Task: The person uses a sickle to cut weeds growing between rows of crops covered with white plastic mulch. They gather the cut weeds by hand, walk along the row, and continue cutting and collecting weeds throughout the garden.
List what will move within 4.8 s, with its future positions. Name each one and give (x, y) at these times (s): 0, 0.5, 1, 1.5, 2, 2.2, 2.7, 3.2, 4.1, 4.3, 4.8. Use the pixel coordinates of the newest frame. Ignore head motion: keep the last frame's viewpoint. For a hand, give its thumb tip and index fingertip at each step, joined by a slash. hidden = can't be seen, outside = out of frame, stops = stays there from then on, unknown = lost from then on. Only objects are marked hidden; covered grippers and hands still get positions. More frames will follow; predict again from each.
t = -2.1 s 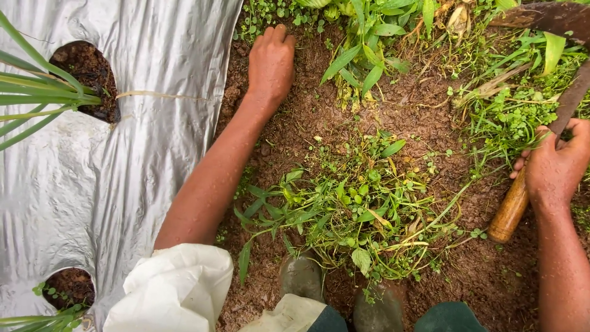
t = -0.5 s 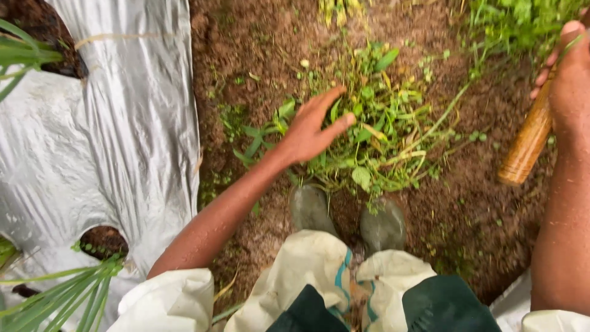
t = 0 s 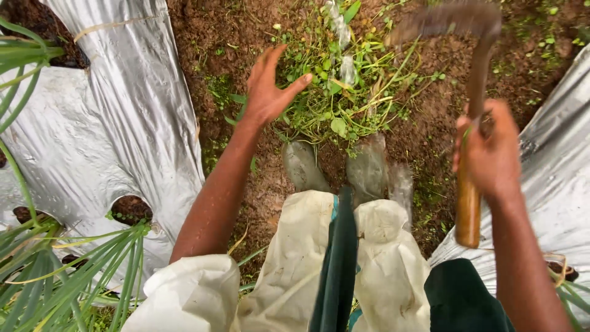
sickle with wooden handle: (477, 92) (463, 164) (429, 153) (417, 124) (452, 52) outside (410, 18) (391, 58) outside hidden hidden
bunch of cut green weeds: (343, 83) (343, 83) (337, 81) (347, 63) outside (351, 1) (349, 8) (354, 4) outside outside hidden
left hand: (310, 75)/(282, 43) (313, 67)/(281, 42) (323, 73)/(296, 52) (336, 73)/(310, 66) (346, 18)/(313, 5) (312, 24)/(293, 10) (302, 4)/(277, 28) outside unknown
right hand: (468, 118)/(469, 111) (452, 188)/(452, 183) (423, 168)/(422, 165) (418, 140)/(409, 132) (446, 73)/(441, 69) outside (407, 30)/(402, 28) (385, 70)/(385, 61) outside unknown

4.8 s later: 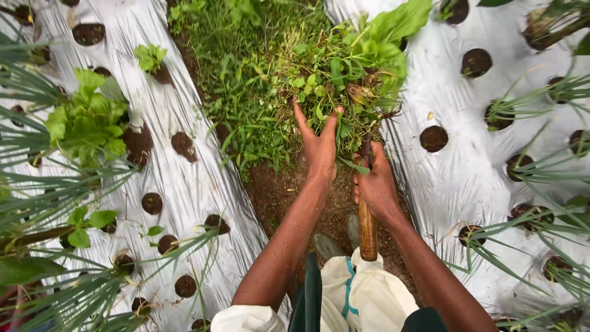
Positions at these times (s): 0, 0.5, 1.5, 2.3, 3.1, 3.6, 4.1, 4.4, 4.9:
sickle with wooden handle: (365, 152) (412, 140) outside (558, 195) outside outside outside outside outside
bunch of cut green weeds: (334, 83) (374, 37) outside outside outside outside outside outside outside
left hand: (340, 105)/(292, 99) (384, 75)/(307, 69) outside outside outside outside outside outside outside
right hand: (361, 155)/(360, 146) (405, 154)/(400, 135) (572, 142)/(549, 116) (527, 225)/(538, 182) outside outside outside outside outside

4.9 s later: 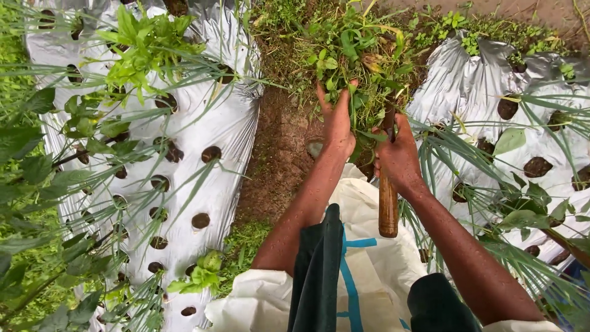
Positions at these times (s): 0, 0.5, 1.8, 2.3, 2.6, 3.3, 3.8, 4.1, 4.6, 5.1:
sickle with wooden handle: (389, 122) (418, 111) (422, 99) (375, 121) (349, 147) (304, 185) (294, 192) (270, 202) (293, 155) (415, 136)
bunch of cut green weeds: (355, 60) (398, 49) hidden hidden hidden hidden hidden hidden hidden hidden
left hand: (347, 85)/(317, 82) (390, 70)/(356, 66) (286, 118)/(283, 102) (238, 97)/(223, 81) (210, 115)/(207, 110) (169, 166)/(150, 150) (206, 186)/(219, 164) (142, 184)/(158, 165) (209, 203)/(207, 196) (207, 296)/(228, 277)
right hand: (383, 132)/(381, 123) (410, 124)/(408, 114) (420, 120)/(418, 106) (381, 165)/(372, 147) (366, 196)/(355, 179) (323, 229)/(310, 209) (317, 236)/(301, 214) (298, 245)/(278, 215) (308, 182)/(301, 163) (416, 146)/(413, 147)

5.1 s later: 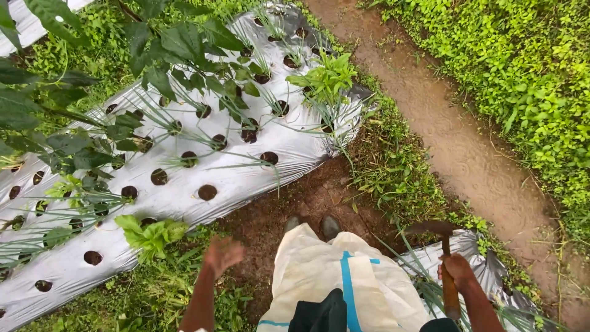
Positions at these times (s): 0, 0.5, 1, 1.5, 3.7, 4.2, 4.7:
sickle with wooden handle: (446, 251) (435, 248) (437, 244) (427, 227) (284, 198) (307, 196) (342, 201)
left hand: (214, 232)/(232, 237) (284, 288)/(308, 250) (309, 329)/(314, 329) outside (282, 180)/(287, 196) (306, 177)/(315, 194) (320, 194)/(321, 195)
right hand: (443, 258)/(439, 258) (431, 255)/(431, 256) (432, 253)/(433, 252) (423, 235)/(426, 237) outside (323, 232)/(325, 208) (342, 212)/(339, 198)

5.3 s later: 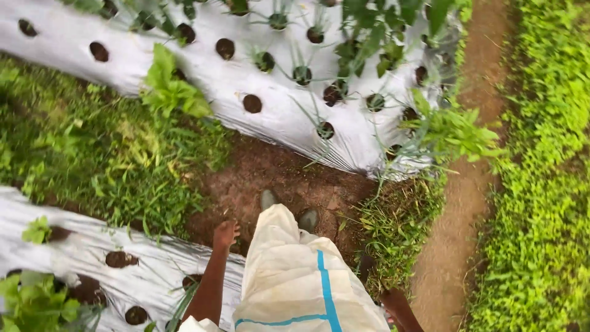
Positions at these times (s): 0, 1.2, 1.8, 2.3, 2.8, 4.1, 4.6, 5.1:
sickle with wooden handle: (378, 284) (295, 162) (286, 139) (251, 130) (233, 118) (235, 133) stops
left hand: (235, 220)/(237, 223) (182, 222)/(190, 225) (207, 202)/(210, 205) (219, 170)/(221, 170) (226, 140)/(225, 135) (218, 133)/(214, 134) (217, 138)/(218, 140) (218, 139)/(218, 141)
right hand: (382, 294)/(382, 302) (297, 169)/(303, 174) (292, 147)/(296, 149) (255, 139)/(256, 141) (237, 129)/(235, 130) (238, 144)/(238, 145) stops

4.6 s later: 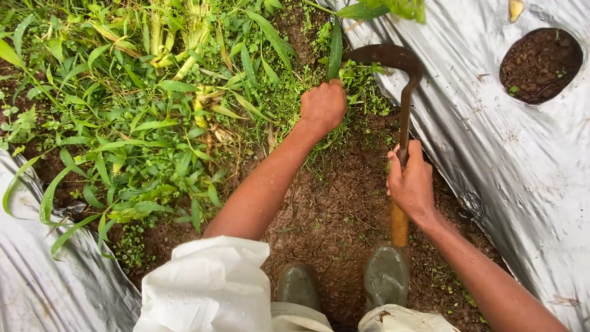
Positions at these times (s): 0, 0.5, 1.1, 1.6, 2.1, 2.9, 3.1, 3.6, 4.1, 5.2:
sickle with wooden handle: (405, 120) (399, 123) (422, 108) (414, 118) (395, 144) (432, 120) (421, 126) (444, 123) (438, 147) (535, 84)
left hand: (341, 96)/(337, 100) (342, 99)/(336, 103) (341, 102)/(336, 108) (340, 106)/(333, 112) (336, 114)/(331, 120) (358, 104)/(340, 76) (368, 112)/(343, 93) (358, 113)/(353, 118) (359, 116)/(354, 128) (346, 95)/(330, 69)
right hand: (394, 157)/(393, 155) (388, 156)/(389, 154) (395, 145)/(397, 144) (394, 159)/(395, 153) (392, 177)/(392, 178) (414, 156)/(418, 156) (414, 164)/(416, 158) (423, 167)/(426, 162) (429, 182)/(430, 183) (503, 114)/(504, 113)

